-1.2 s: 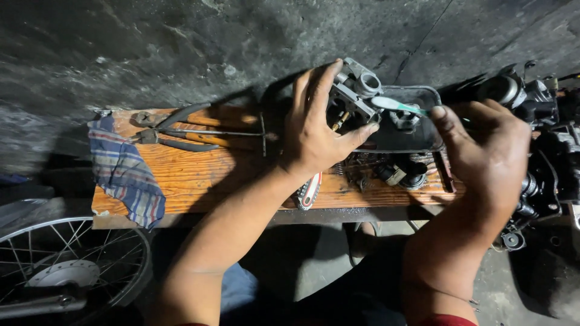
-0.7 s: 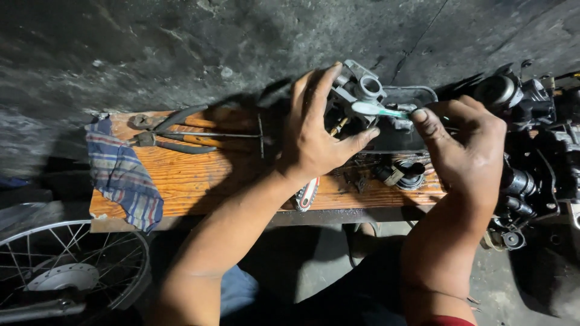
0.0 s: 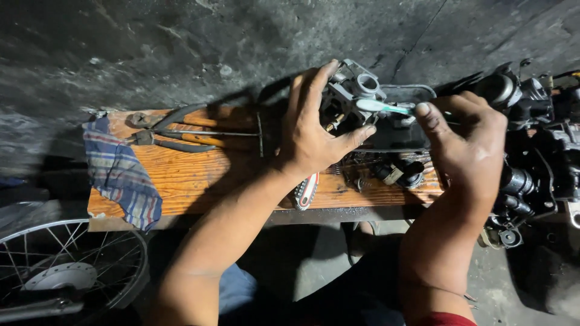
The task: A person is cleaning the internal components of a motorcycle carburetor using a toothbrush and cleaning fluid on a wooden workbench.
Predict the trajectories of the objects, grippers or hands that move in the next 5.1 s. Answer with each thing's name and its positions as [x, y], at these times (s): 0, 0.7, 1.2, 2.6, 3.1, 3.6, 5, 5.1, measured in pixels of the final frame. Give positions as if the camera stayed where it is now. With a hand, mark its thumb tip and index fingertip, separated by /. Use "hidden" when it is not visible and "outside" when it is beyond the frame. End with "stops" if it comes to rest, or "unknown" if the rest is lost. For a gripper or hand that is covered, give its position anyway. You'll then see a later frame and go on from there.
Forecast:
silver metal carburetor body: [351, 94] [372, 101] [376, 96] [356, 97] [354, 94] [352, 97] [344, 82] [349, 84]
green and white toothbrush: [403, 110] [438, 98] [433, 126] [441, 100] [416, 117] [432, 100] [413, 108] [400, 109]
left hand: [371, 128]/[334, 65] [367, 121]/[364, 86] [368, 101]/[389, 90] [365, 126]/[338, 57] [362, 119]/[337, 57] [360, 124]/[336, 61] [360, 118]/[328, 51] [364, 122]/[333, 53]
right hand: [413, 105]/[427, 111] [399, 117]/[418, 105] [407, 129]/[410, 101] [469, 112]/[484, 105] [425, 119]/[440, 109] [454, 101]/[478, 104] [434, 110]/[439, 115] [420, 109]/[425, 115]

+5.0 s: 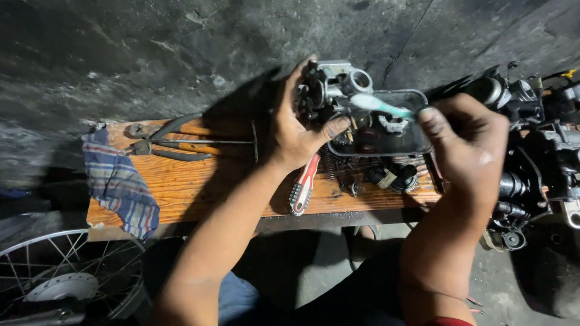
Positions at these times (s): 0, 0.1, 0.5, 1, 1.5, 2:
green and white toothbrush: [401, 112] [388, 113] [412, 107] [402, 110] [408, 112] [402, 114]
left hand: [347, 124]/[313, 60] [351, 127]/[318, 62] [343, 124]/[308, 60] [350, 126]/[304, 68] [351, 128]/[307, 75] [353, 131]/[311, 78]
right hand: [421, 113]/[427, 118] [407, 113]/[413, 119] [432, 103]/[433, 115] [426, 106]/[436, 121] [428, 107]/[441, 121] [427, 110]/[436, 124]

